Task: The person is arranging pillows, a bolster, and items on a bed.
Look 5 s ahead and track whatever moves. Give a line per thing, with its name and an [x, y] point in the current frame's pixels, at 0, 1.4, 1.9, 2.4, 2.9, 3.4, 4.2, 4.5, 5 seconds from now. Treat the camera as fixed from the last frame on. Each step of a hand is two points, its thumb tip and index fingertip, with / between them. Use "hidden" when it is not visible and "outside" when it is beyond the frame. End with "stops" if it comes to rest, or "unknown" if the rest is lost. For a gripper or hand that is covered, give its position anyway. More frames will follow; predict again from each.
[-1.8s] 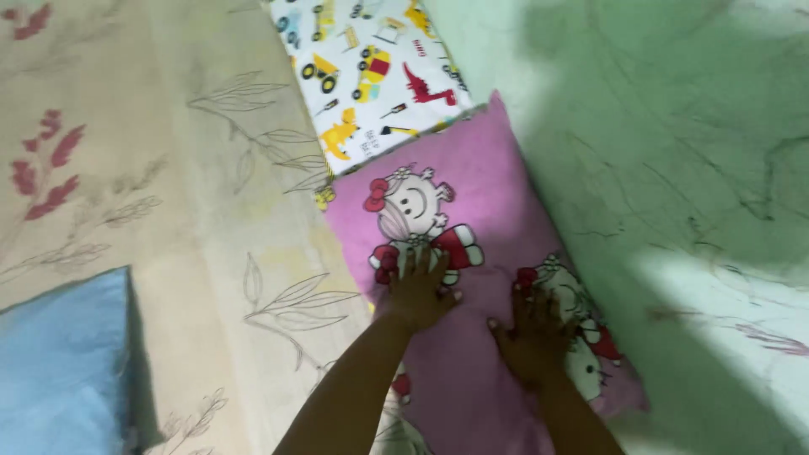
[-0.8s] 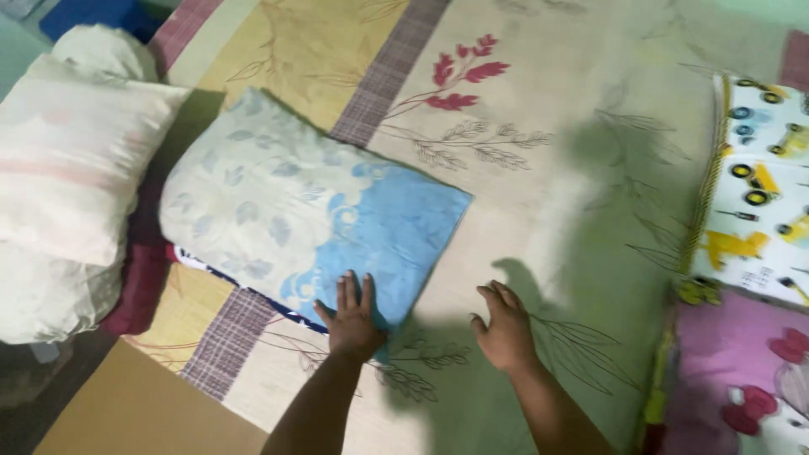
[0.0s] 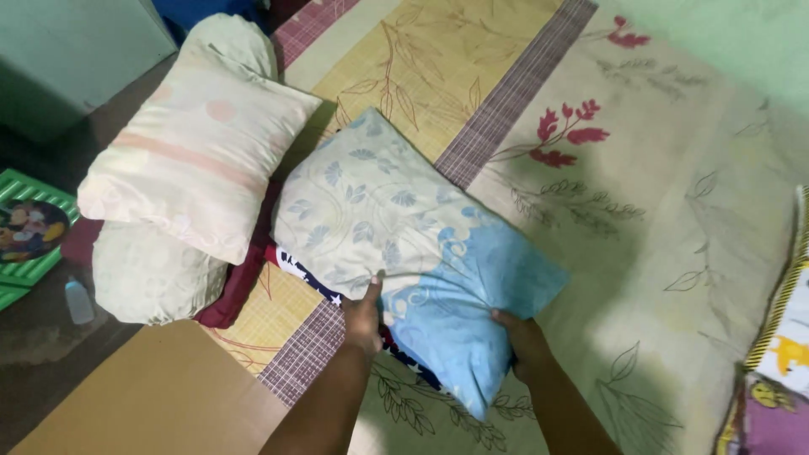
blue and white leaf-print pillow: [411, 253] [602, 361] outside outside outside outside outside stops
stars and stripes pillow: [322, 288] [322, 288] [322, 288] [322, 288] [322, 288] [322, 288] [322, 288] [322, 288] [400, 256]
left hand: [379, 278]/[343, 300] [563, 283]/[548, 239] outside outside outside outside [523, 287]/[503, 254] [410, 298]/[383, 275] [385, 304]/[334, 307]
right hand: [494, 312]/[498, 305] [734, 318]/[702, 307] outside outside outside outside [695, 263]/[704, 245] [527, 244]/[532, 225] [417, 268]/[439, 208]

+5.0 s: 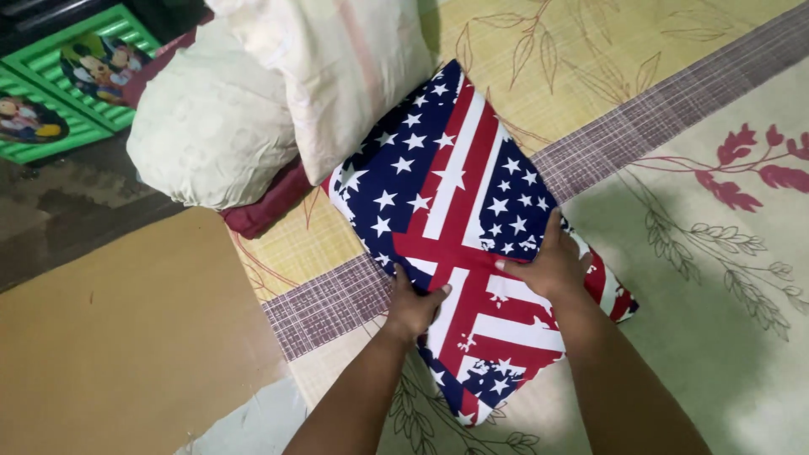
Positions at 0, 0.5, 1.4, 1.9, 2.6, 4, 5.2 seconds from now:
stars and stripes pillow: [468, 240] [474, 274] [695, 366] outside outside outside outside
small white pillow with peach stripes: [341, 63] [341, 63] [341, 63] [341, 63] [341, 63] [341, 63] [369, 20]
left hand: [448, 285]/[390, 264] [424, 281]/[411, 274] [762, 365]/[758, 322] outside outside outside [354, 125]/[348, 129]
right hand: [499, 262]/[554, 206] [546, 287]/[557, 281] outside outside outside outside [573, 326]/[584, 292]

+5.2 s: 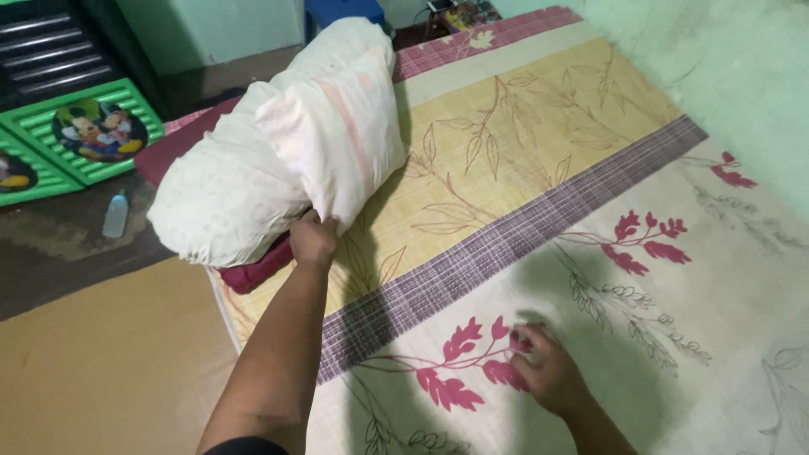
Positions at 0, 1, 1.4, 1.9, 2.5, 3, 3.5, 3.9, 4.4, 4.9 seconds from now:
small white pillow with peach stripes: [339, 136] [670, 320] outside outside outside outside stops
white bolster: [247, 171] [247, 171] [247, 171] [247, 171] [247, 171] [247, 171] [247, 171] [247, 171] [311, 154] [336, 165]
left hand: [335, 217]/[328, 218] [641, 339]/[581, 274] [724, 375]/[720, 339] outside outside outside [569, 334]/[560, 295] [340, 280]/[328, 244] [278, 255]/[259, 211] [310, 259]/[300, 237]
right hand: [511, 355]/[516, 329] [621, 352]/[645, 306] outside outside outside outside [728, 378]/[755, 356] [497, 289]/[512, 264] [368, 294]/[381, 279] [376, 349]/[394, 322]

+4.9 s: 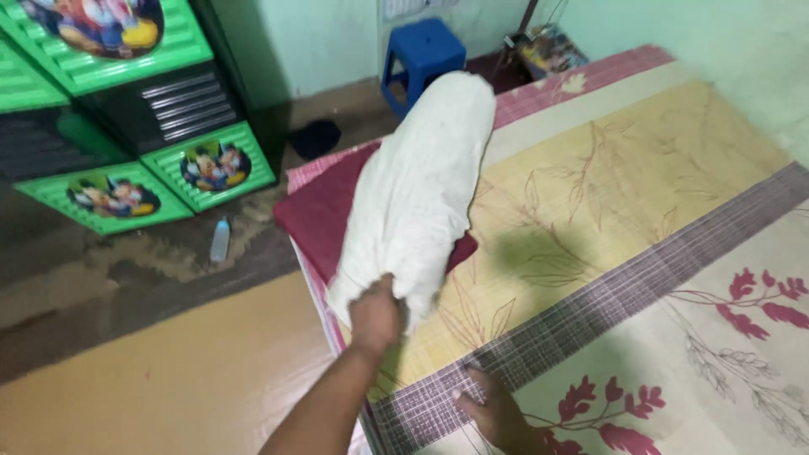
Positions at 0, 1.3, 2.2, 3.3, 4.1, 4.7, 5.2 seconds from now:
white bolster: [415, 202] [641, 376] [713, 451] stops
maroon square cushion: [341, 221] [341, 221] [341, 221] [341, 221] [341, 221] [341, 221] [357, 247]
left hand: [401, 301]/[390, 279] [743, 420]/[727, 402] outside [272, 437]/[264, 369] [224, 407]/[216, 347] [266, 264]/[261, 236] [273, 238]/[253, 215]
right hand: [462, 390]/[476, 361] outside outside outside/[560, 421] [405, 381]/[431, 339] [399, 293]/[427, 277] [375, 299]/[398, 305]

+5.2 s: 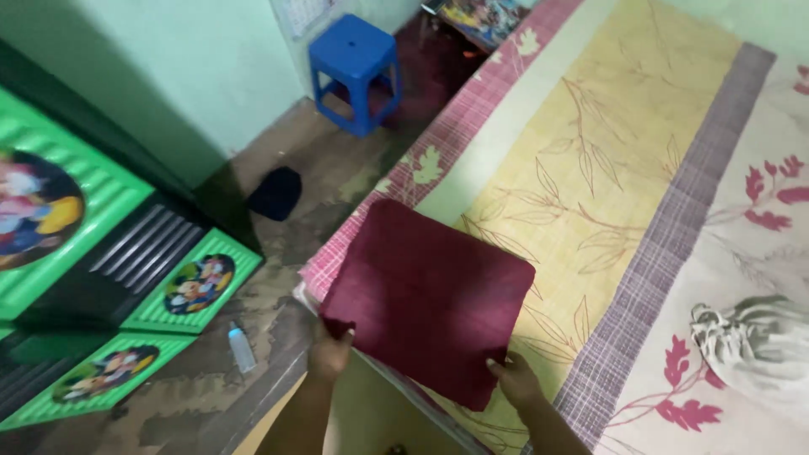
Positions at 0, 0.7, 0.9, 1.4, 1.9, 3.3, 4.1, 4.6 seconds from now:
maroon square cushion: [427, 301] [482, 331] [548, 347] outside outside outside outside hidden
left hand: [352, 331]/[318, 313] [384, 283]/[368, 259] [430, 275]/[428, 261] [723, 383]/[691, 408] outside outside outside outside/[755, 442]
right hand: [489, 360]/[505, 353] [586, 363]/[608, 358] [727, 429]/[691, 394] outside outside outside outside outside

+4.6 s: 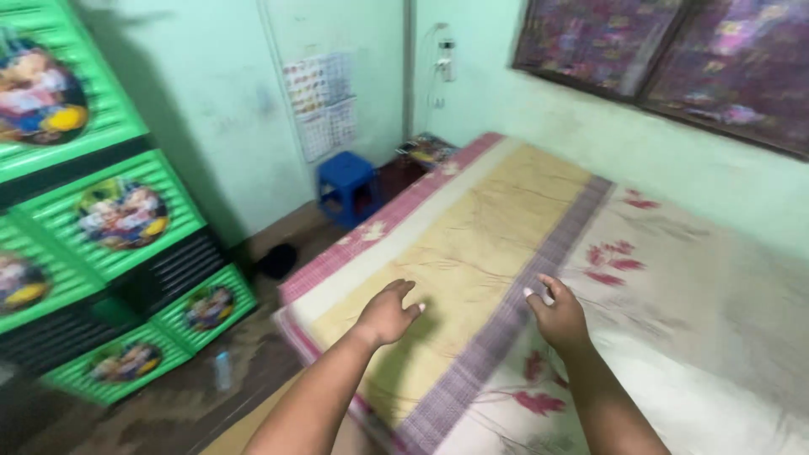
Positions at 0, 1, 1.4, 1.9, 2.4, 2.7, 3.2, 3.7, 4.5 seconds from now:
left hand: [421, 305]/[411, 281] [84, 351]/[45, 334] outside outside outside outside outside outside outside
right hand: [528, 293]/[539, 275] [206, 265]/[208, 245] [64, 282]/[59, 263] outside outside outside outside outside outside

